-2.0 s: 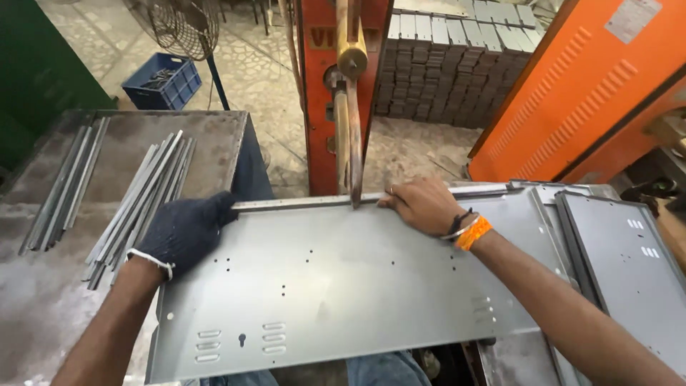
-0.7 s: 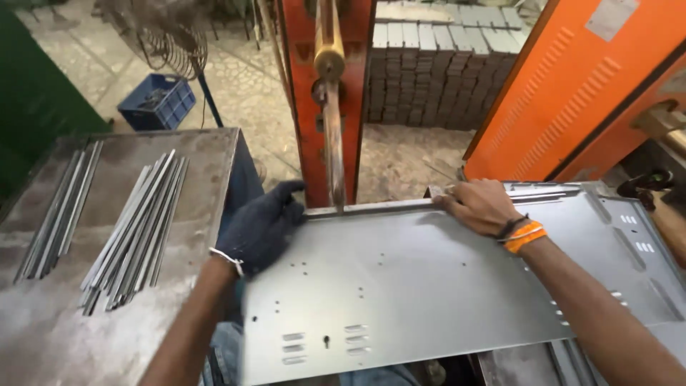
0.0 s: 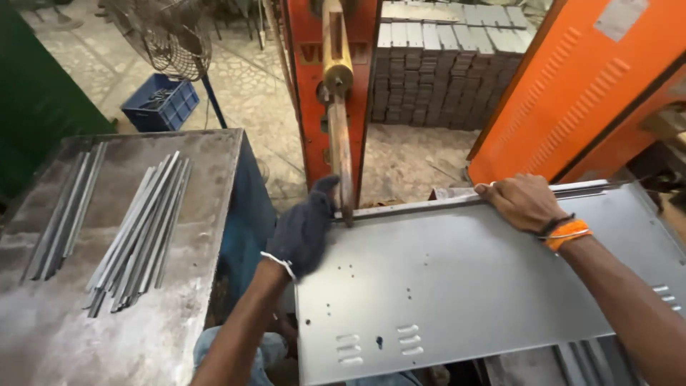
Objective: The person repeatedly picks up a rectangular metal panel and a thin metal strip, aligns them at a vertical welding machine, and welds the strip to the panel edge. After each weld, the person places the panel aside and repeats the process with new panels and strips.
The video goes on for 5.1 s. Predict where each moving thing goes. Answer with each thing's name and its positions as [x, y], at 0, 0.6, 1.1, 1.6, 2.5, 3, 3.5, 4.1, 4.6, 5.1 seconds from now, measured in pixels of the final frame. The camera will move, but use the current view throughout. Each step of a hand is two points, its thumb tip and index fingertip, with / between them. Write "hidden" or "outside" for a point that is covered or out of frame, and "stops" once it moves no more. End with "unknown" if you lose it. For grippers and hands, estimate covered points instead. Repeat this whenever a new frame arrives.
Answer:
vented metal panel: [488, 283] [489, 286] [316, 308] [283, 308] [198, 324] [202, 341] [204, 349] outside outside outside
shiny flat metal bar: [466, 200] [473, 205] [327, 220] [297, 222] [214, 245] [213, 251] [215, 258] [273, 333] [328, 321] [349, 307]
thin grey metal strip: [466, 207] [473, 211] [327, 225] [297, 227] [214, 251] [214, 258] [216, 265] [274, 338] [254, 349] outside
left hand: [322, 201]/[331, 192] [332, 206]/[337, 212] [189, 247]/[176, 230] [328, 231]/[320, 217] [255, 248]/[238, 248] [251, 254]/[239, 255] [255, 260]/[239, 262] [312, 343]/[293, 334] [262, 348]/[249, 337] outside
right hand: [481, 191]/[506, 207] [481, 193]/[508, 210] [418, 214]/[432, 213] [387, 219]/[401, 219] [391, 222]/[383, 216] [375, 218]/[379, 218] [389, 220]/[387, 220] [371, 326]/[370, 294] [352, 320]/[356, 316] [411, 311]/[421, 305]

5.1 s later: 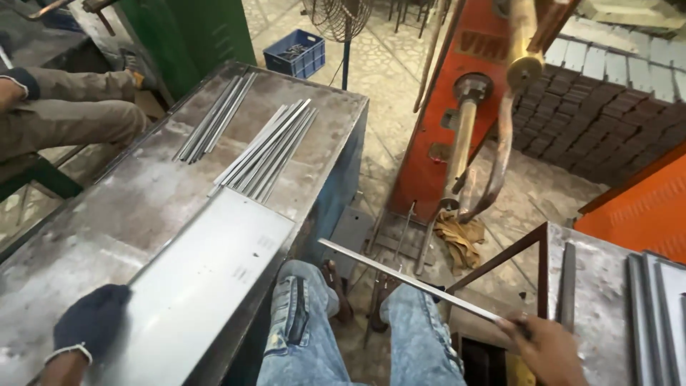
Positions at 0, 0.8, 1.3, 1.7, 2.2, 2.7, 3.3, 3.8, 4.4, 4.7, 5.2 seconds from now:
vented metal panel: [182, 306] hidden hidden hidden hidden [221, 227] stops
vented metal panel: [675, 316] [675, 316] outside outside [557, 292] [446, 250] [448, 213] [442, 219] [451, 205] [436, 200] [446, 220]
shiny flat metal bar: [434, 291] [579, 365] outside [653, 379] [660, 302] [615, 277] [479, 167] [484, 153] [496, 163] [490, 157] [466, 148]
thin grey metal strip: hidden hidden hidden hidden hidden hidden hidden hidden [284, 144] [284, 156] [284, 165]
left hand: [131, 291]/[130, 290] outside unknown
right hand: [501, 322]/[511, 322] outside outside outside [643, 350]/[627, 338] [629, 319]/[609, 315] [502, 173]/[518, 166] [505, 159]/[511, 158] [515, 174]/[522, 175] [508, 167]/[513, 165] [482, 153]/[493, 154]

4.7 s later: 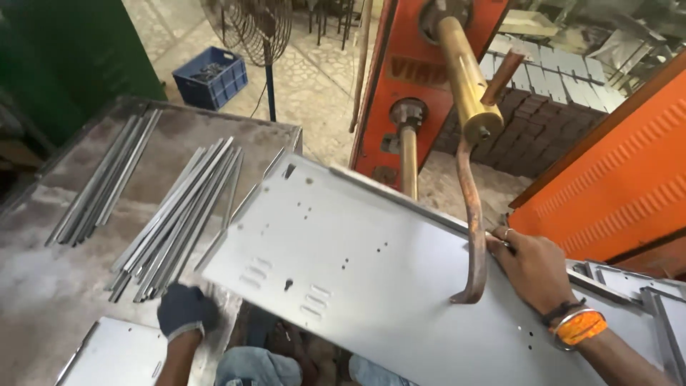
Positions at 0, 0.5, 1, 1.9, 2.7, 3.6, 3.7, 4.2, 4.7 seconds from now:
vented metal panel: [413, 284] [436, 317] [436, 319] [448, 325] [446, 333] outside outside outside outside
shiny flat metal bar: [466, 228] [439, 222] [436, 219] [455, 228] [444, 232] [485, 281] [490, 295] [492, 297] [524, 299]
thin grey metal strip: [211, 236] [212, 260] [212, 297] [455, 236] [444, 238] [484, 288] [490, 300] [491, 304] [523, 306]
right hand: [491, 243]/[494, 236] [459, 228]/[469, 225] [470, 221]/[468, 215] [476, 227]/[478, 222] [457, 236]/[473, 234] [500, 287]/[517, 290] [505, 299]/[520, 300] [508, 303]/[531, 311] [527, 305]/[555, 307]

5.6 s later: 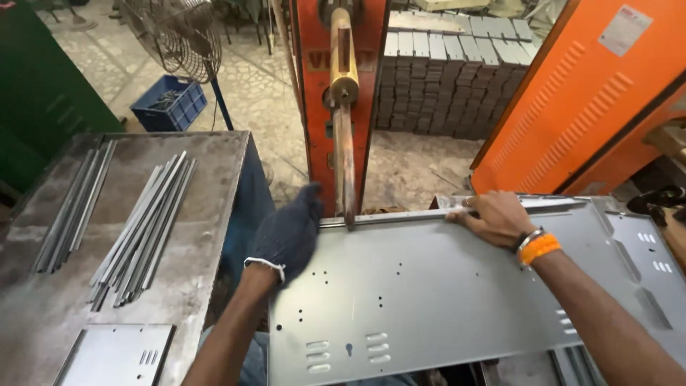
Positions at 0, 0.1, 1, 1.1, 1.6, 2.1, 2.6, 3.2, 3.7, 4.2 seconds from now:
vented metal panel: [461, 292] [457, 287] [311, 308] [299, 309] [285, 313] [212, 337] [204, 327] outside outside outside
shiny flat metal bar: [445, 213] [441, 210] [329, 221] [328, 221] [296, 229] [239, 243] [232, 243] [278, 327] [369, 308] [372, 322]
thin grey metal strip: [445, 219] [441, 215] [329, 226] [328, 225] [296, 235] [239, 249] [232, 249] [277, 332] [254, 341] outside
left hand: [314, 207]/[314, 189] [308, 197]/[307, 184] [198, 244]/[186, 229] [202, 241]/[190, 224] [333, 235]/[320, 231] [275, 249]/[255, 248] [269, 248]/[248, 250] [323, 338]/[299, 327] [285, 339]/[276, 327] outside
right hand: [447, 216]/[478, 221] [444, 216]/[472, 212] [416, 214]/[428, 216] [399, 219]/[414, 218] [381, 220]/[400, 222] [384, 223]/[385, 216] [379, 226]/[376, 221] [373, 327]/[371, 293] [394, 307]/[395, 301] [419, 335]/[428, 330]

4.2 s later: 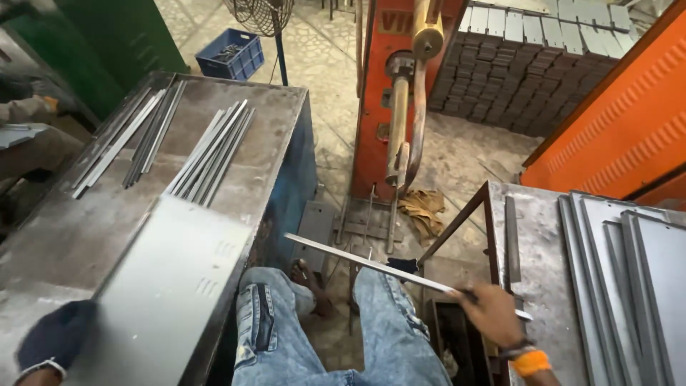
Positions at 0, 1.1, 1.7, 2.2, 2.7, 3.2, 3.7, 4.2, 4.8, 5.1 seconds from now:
vented metal panel: [161, 306] hidden hidden hidden [147, 271] stops
vented metal panel: [662, 300] outside outside outside [566, 294] [411, 243] [374, 201] [378, 185] [383, 173] [376, 163]
shiny flat metal bar: [407, 277] outside [651, 378] [607, 344] [639, 297] [539, 225] [494, 169] [396, 127] [427, 141] [425, 138]
left hand: [101, 304]/[98, 295] [545, 348]/[543, 357] [547, 372]/[544, 378] outside [492, 328]/[484, 296] [339, 283]/[336, 267] [278, 173]/[269, 133] [268, 132]/[272, 121] [212, 196]/[196, 183] [209, 185]/[190, 170]
right hand: [452, 296]/[461, 295] [684, 376]/outside [633, 365]/[653, 374] [604, 357]/[608, 366] [602, 315]/[608, 330] [536, 255]/[527, 264] [492, 176]/[501, 168] [424, 135]/[430, 128] [439, 147]/[447, 149] [444, 153]/[454, 155]

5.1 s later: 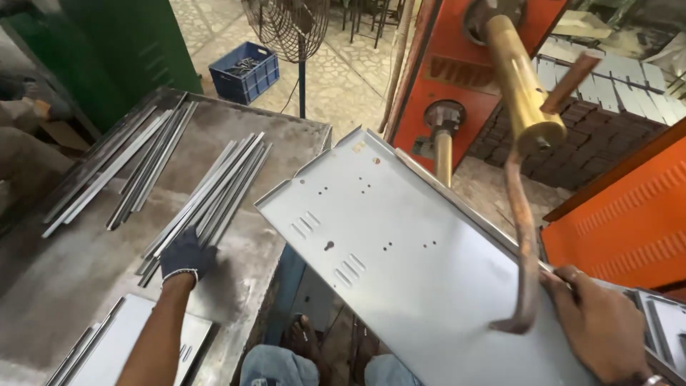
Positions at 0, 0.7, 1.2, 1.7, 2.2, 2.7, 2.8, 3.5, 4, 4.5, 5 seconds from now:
vented metal panel: [456, 284] [457, 281] [459, 287] [475, 324] [480, 327] [470, 310] [470, 311] [462, 309] [448, 323] [472, 349] [457, 333]
shiny flat metal bar: [514, 247] [508, 241] [518, 249] [527, 258] [518, 250] [513, 252] [513, 253] [503, 245] [471, 235] [503, 253] [483, 247]
thin grey metal strip: hidden [252, 212] [258, 227] [220, 222] [211, 276] [178, 314] [182, 308] [141, 233] [362, 284] [493, 260] [483, 254]
left hand: [215, 248]/[194, 227] [238, 259]/[235, 247] [235, 274]/[232, 272] [173, 348]/[176, 338] [155, 339]/[149, 334] [132, 380]/[108, 365] [140, 383]/[118, 368] outside/[106, 384] [210, 307]/[213, 298] [409, 261]/[383, 238] [299, 234]/[302, 222]
right hand: [549, 279]/[556, 277] [550, 277]/[553, 277] [544, 277]/[548, 273] [543, 270]/[541, 262] [530, 266]/[529, 253] [526, 264]/[521, 248] [526, 265]/[522, 248] [527, 258]/[525, 247] [503, 235]/[516, 236] [512, 252]/[511, 243] [520, 252]/[514, 242]

